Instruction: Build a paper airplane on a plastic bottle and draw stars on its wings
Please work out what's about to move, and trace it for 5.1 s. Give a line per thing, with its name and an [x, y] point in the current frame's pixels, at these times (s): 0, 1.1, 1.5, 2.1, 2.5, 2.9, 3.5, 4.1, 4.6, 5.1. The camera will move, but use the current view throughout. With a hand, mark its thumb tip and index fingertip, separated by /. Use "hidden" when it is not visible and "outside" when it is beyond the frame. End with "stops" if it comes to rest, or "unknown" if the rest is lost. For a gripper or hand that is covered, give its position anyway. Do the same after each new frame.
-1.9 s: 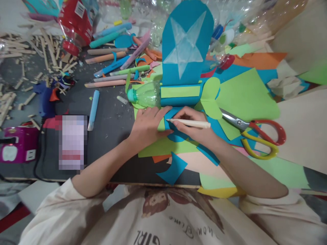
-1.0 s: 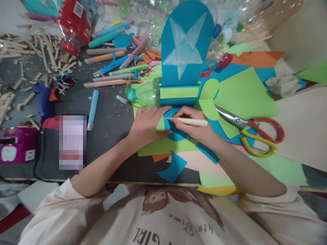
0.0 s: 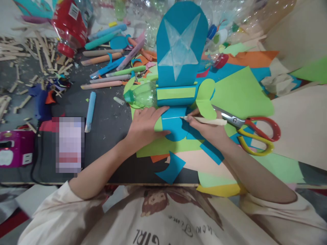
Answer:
white marker pen: [205, 120] [214, 125] [210, 126] [206, 133] [201, 140] [194, 147] [191, 150] [200, 123] [196, 118] [195, 119]
right hand: [187, 118]/[189, 121] [194, 119]/[198, 122] [193, 122]/[198, 128] [188, 129]/[188, 131] [184, 134]/[186, 139] [178, 140]/[179, 145] [175, 143]/[176, 149] [185, 122]/[181, 120] [186, 117]/[184, 114] [184, 117]/[183, 114]

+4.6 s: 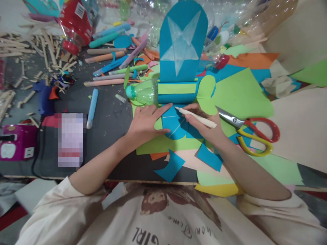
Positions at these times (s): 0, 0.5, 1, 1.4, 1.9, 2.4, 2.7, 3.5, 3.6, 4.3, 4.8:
white marker pen: [196, 117] [195, 118] [195, 118] [194, 119] [194, 121] [194, 123] [194, 124] [193, 127] [194, 127] [193, 133] [193, 135]
left hand: [170, 129]/[168, 105] [169, 129]/[168, 106] [170, 128]/[168, 106] [170, 128]/[168, 106] [170, 129]/[168, 107] [170, 129]/[168, 107] [170, 129]/[168, 107] [165, 121]/[168, 106] stops
right hand: [186, 115]/[184, 113] [184, 116]/[184, 113] [184, 117]/[183, 113] [182, 118]/[181, 115] [182, 121]/[180, 118] [181, 123]/[178, 122] [181, 124]/[177, 123] [181, 127]/[177, 127] [180, 127]/[177, 128] [178, 133]/[177, 136] [178, 136]/[178, 141]

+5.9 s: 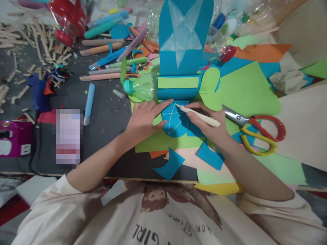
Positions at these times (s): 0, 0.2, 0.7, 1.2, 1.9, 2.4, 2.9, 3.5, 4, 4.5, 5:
white marker pen: [199, 116] [200, 117] [206, 121] [213, 123] [219, 122] [190, 123] [185, 123] [192, 127] [206, 135] [220, 139] [201, 119]
right hand: [186, 112]/[185, 112] [185, 114]/[185, 113] [193, 118]/[191, 122] [196, 124]/[197, 130] [204, 116]/[201, 123] [180, 123]/[178, 121] [174, 124]/[172, 122] [180, 126]/[179, 128] [193, 135]/[195, 139] [204, 137]/[203, 140] [187, 118]/[183, 117]

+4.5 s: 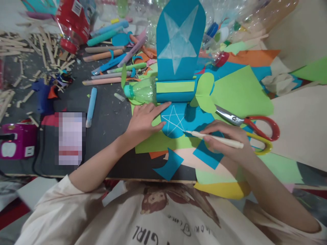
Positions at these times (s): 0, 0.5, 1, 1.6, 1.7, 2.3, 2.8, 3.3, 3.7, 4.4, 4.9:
white marker pen: [216, 139] [198, 119] [201, 115] [201, 114] [202, 112] [209, 112] [206, 113] [201, 114] [197, 113] stops
right hand: [201, 137]/[200, 140] [184, 119]/[181, 118] [182, 113]/[185, 114] [184, 111]/[184, 109] [185, 110]/[183, 106] [191, 108]/[187, 99] [188, 112]/[188, 112] [187, 114]/[185, 112] [188, 113]/[180, 110] [189, 112]/[183, 109] [187, 113]/[182, 111]

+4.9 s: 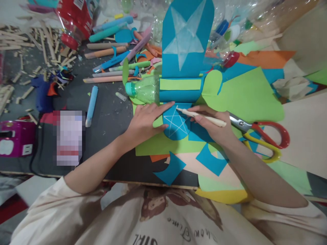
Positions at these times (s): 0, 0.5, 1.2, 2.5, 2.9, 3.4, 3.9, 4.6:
right hand: [191, 116]/[186, 114] [192, 116]/[185, 114] [189, 119]/[182, 117] [189, 120]/[182, 120] [191, 119]/[183, 118] [191, 117]/[184, 116] [191, 117]/[183, 115] [190, 117]/[185, 117]

